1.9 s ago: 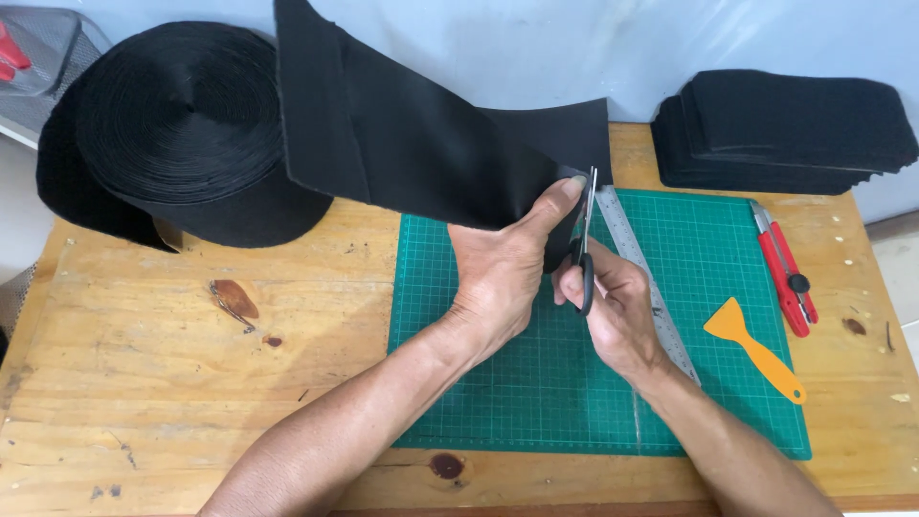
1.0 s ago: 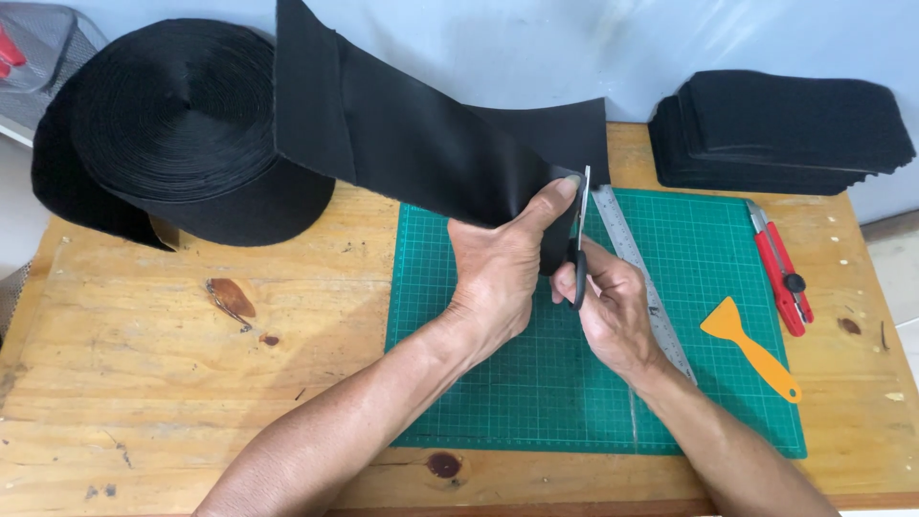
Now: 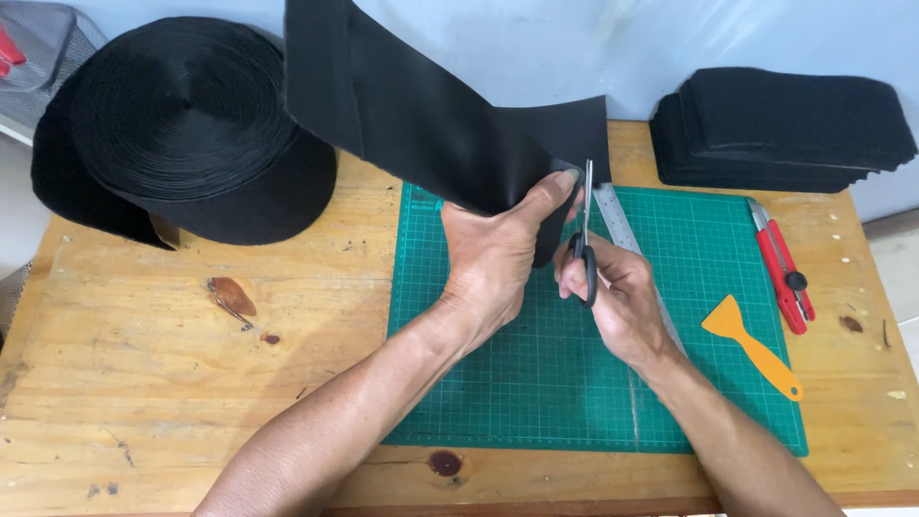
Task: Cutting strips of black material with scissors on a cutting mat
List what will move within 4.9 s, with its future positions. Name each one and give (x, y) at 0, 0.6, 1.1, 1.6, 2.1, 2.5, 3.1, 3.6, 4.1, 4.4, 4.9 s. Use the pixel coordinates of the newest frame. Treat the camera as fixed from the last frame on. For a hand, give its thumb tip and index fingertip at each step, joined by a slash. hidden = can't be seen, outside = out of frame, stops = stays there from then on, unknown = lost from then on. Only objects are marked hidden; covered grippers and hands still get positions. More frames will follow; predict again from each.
black material strip: (424, 115) (455, 105) (461, 104) (468, 101) (469, 104) (474, 102) (422, 145) stops
left hand: (584, 173)/(560, 177) (579, 176)/(557, 178) (568, 175)/(553, 176) (557, 184)/(545, 186) (559, 183)/(550, 185) (557, 181)/(546, 180) (578, 185)/(544, 189) (578, 190)/(548, 201) (584, 186)/(553, 192) (590, 191)/(560, 195) (582, 194)/(552, 191)

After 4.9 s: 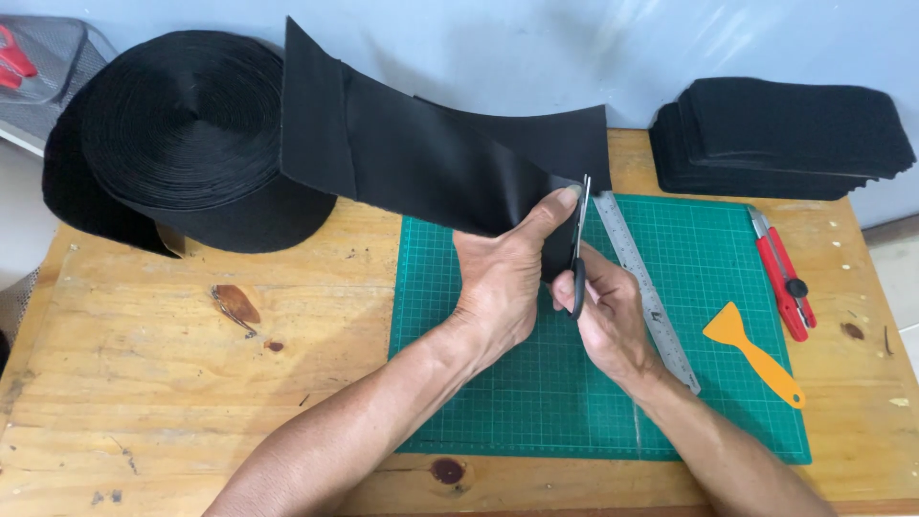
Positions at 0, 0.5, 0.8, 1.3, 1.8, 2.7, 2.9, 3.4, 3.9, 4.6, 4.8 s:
black-handled scissors: (579, 250) (576, 248) (579, 244) (583, 242) (673, 204) (589, 242) stops
black material strip: (427, 157) (424, 156) (423, 131) (450, 117) (538, 146) (476, 120) (476, 122) (485, 122) stops
left hand: (582, 202)/(553, 199) (584, 192)/(551, 189) (588, 192)/(554, 186) (578, 188)/(554, 187) (595, 222)/(574, 217) (572, 179)/(555, 175) (572, 186)/(556, 180) (572, 189)/(557, 186) (579, 194)/(559, 195) (578, 196)/(558, 199) (577, 199)/(555, 203)
right hand: (551, 270)/(552, 305) (547, 270)/(548, 302) (554, 268)/(553, 304) (558, 269)/(563, 298) (624, 225)/(623, 213) (580, 272)/(569, 287) (575, 273)/(567, 289) (574, 270)/(573, 291) stops

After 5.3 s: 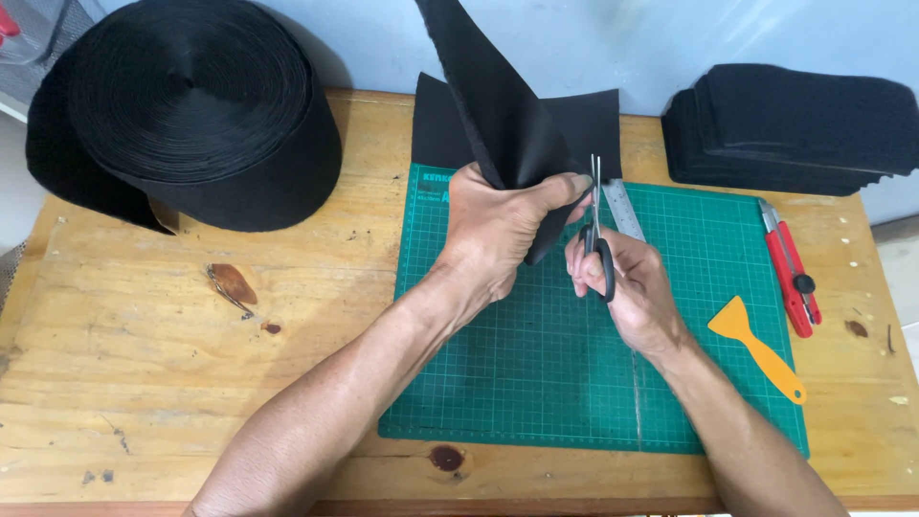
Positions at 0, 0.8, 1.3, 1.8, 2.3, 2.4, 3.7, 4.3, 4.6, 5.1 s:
black-handled scissors: (597, 231) (597, 233) (596, 230) (596, 231) (643, 211) (674, 200) (698, 186) (633, 218) (599, 243) (632, 228)
black material strip: (498, 106) (501, 107) (501, 103) (504, 105) (510, 114) (537, 126) (533, 134) (552, 239) (554, 276) (554, 267)
left hand: (596, 180)/(573, 184) (594, 181)/(575, 183) (591, 181)/(573, 180) (586, 182)/(571, 175) (582, 172)/(556, 166) (593, 193)/(569, 183) (431, 66)/(428, 107) (571, 118)/(516, 122) (593, 159)/(552, 157) (607, 163)/(590, 154)
right hand: (583, 254)/(579, 280) (585, 256)/(574, 282) (576, 257)/(576, 284) (576, 259)/(579, 284) (629, 241)/(597, 247) (625, 227)/(632, 200) (644, 216)/(680, 195) (603, 241)/(613, 255) (562, 265)/(593, 257) (614, 261)/(590, 272)

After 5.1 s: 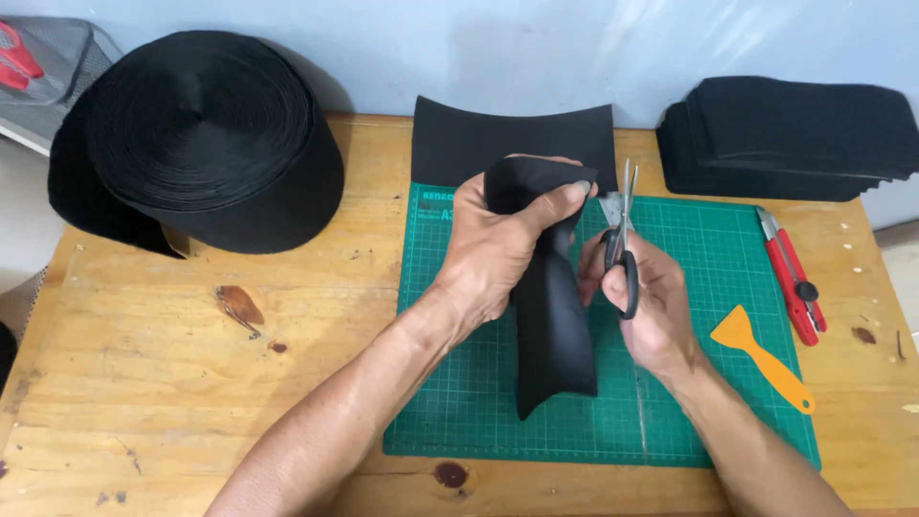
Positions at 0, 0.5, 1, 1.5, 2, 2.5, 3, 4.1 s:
black-handled scissors: (623, 240) (609, 242) (603, 242) (601, 244) (594, 244) (594, 244) (600, 247) (606, 253)
black material strip: (549, 280) (556, 296) (554, 297) (537, 297) (524, 285) (524, 285) (549, 300) (543, 302)
left hand: (595, 178)/(579, 169) (589, 196)/(576, 181) (589, 198)/(578, 186) (583, 196)/(575, 182) (569, 192)/(567, 168) (568, 189)/(566, 166) (587, 196)/(578, 180) (602, 206)/(597, 190)
right hand: (605, 272)/(585, 283) (594, 270)/(575, 287) (583, 268)/(568, 286) (592, 270)/(576, 290) (573, 274)/(580, 291) (571, 270)/(570, 290) (573, 273)/(566, 291) (580, 274)/(574, 296)

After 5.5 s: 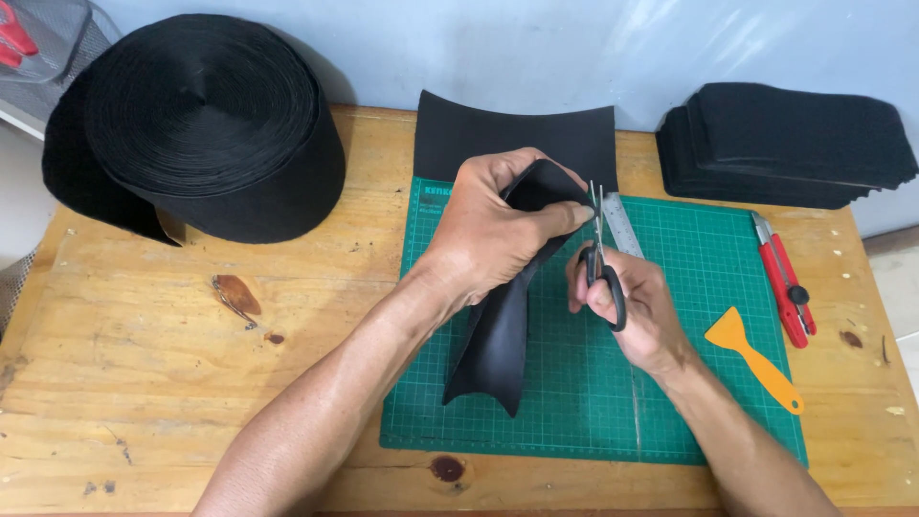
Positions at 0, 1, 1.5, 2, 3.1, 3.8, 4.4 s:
black-handled scissors: (597, 254) (590, 255) (586, 256) (585, 256) (583, 261) (594, 263) (634, 235)
black material strip: (505, 292) (492, 289) (493, 292) (491, 291) (482, 288) (476, 285) (551, 284)
left hand: (582, 210)/(590, 188) (569, 214)/(577, 190) (567, 211)/(572, 190) (569, 209)/(571, 190) (565, 219)/(566, 196) (559, 216)/(558, 192) (594, 179)/(583, 161)
right hand: (585, 286)/(573, 301) (579, 285)/(580, 308) (574, 286)/(564, 302) (569, 283)/(567, 309) (570, 291)/(571, 318) (588, 292)/(589, 319) (620, 271)/(605, 293)

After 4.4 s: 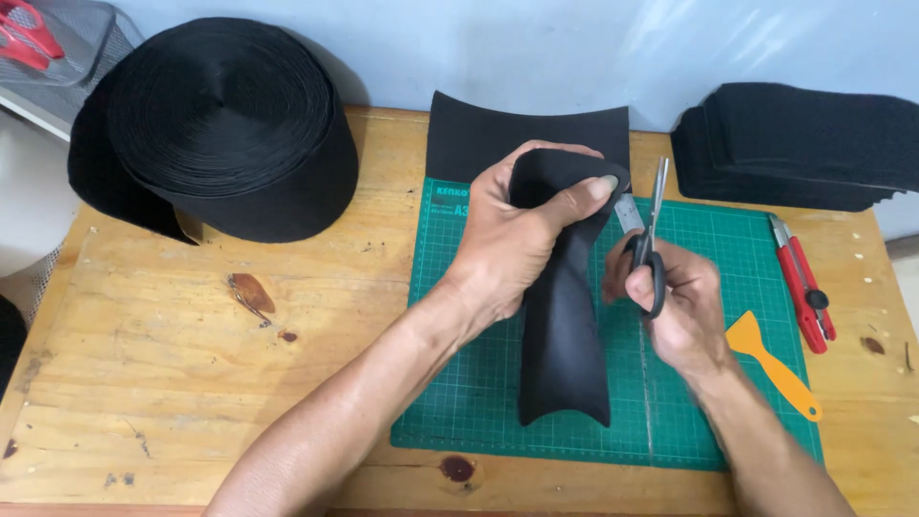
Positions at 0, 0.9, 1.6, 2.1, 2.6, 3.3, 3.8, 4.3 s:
black-handled scissors: (648, 238) (628, 252) (618, 247) (722, 211) (735, 202) (730, 207) (643, 231) (648, 225)
black material strip: (563, 287) (589, 308) (590, 306) (582, 316) (579, 309) (568, 296) (560, 277) (518, 338)
left hand: (608, 182)/(597, 164) (611, 198)/(596, 185) (605, 194)/(593, 190) (634, 229)/(632, 214) (623, 204)/(618, 207) (610, 203)/(610, 198) (605, 190)/(616, 172) (616, 285)/(593, 262)
right hand: (633, 275)/(618, 297) (615, 280)/(596, 293) (599, 265)/(585, 290) (664, 242)/(702, 187) (676, 235)/(713, 192) (676, 244)/(691, 211) (625, 262)/(626, 291) (622, 266)/(653, 219)

